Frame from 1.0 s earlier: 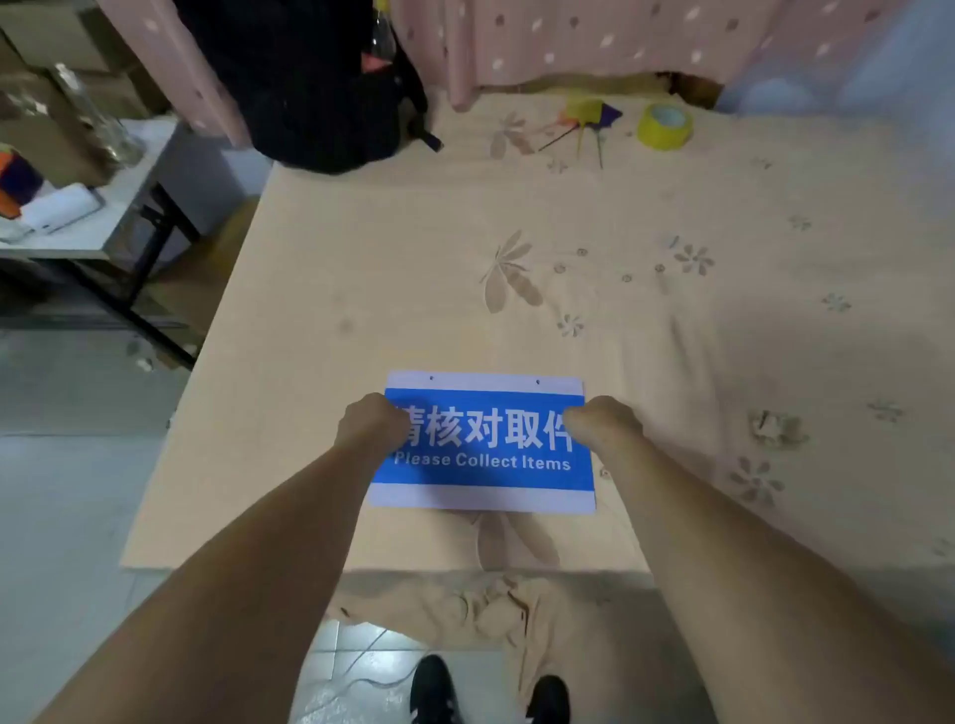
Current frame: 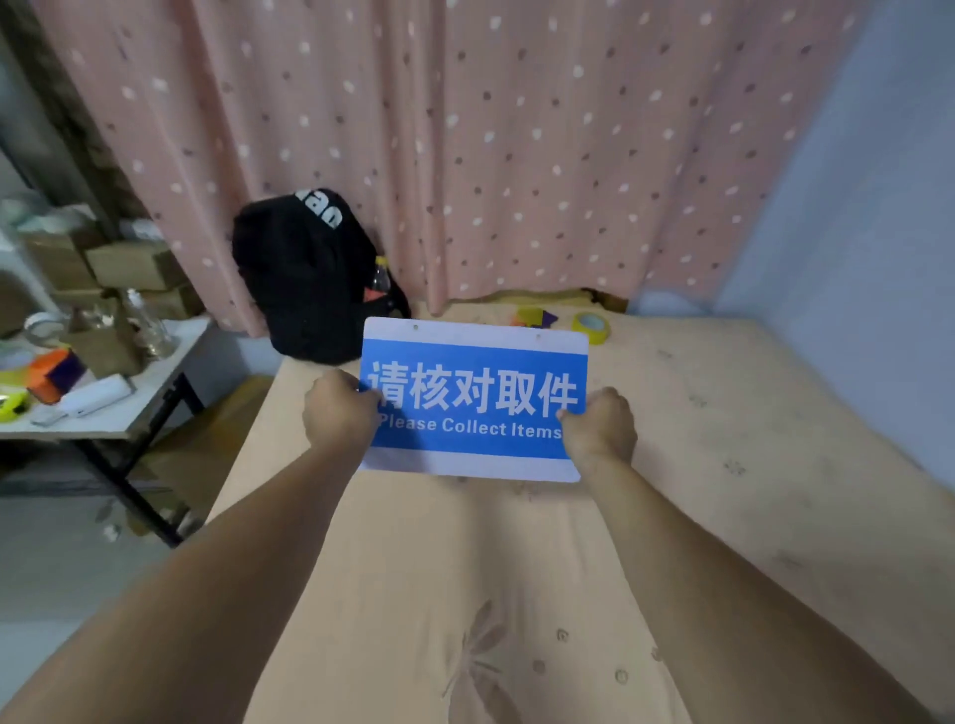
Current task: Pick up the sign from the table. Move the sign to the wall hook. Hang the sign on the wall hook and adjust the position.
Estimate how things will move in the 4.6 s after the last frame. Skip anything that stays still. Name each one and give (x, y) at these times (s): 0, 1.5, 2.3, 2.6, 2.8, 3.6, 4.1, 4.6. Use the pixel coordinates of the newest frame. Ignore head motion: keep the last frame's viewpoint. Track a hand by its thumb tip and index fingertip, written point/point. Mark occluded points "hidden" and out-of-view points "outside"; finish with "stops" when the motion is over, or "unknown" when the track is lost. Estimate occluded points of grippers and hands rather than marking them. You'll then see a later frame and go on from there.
blue and white "Please Collect Items" sign: (473, 399) (876, 157) hidden hidden hidden hidden hidden hidden
left hand: (373, 390)/(363, 392) (669, 121)/(644, 119) outside unknown
right hand: (565, 407)/(584, 405) outside unknown

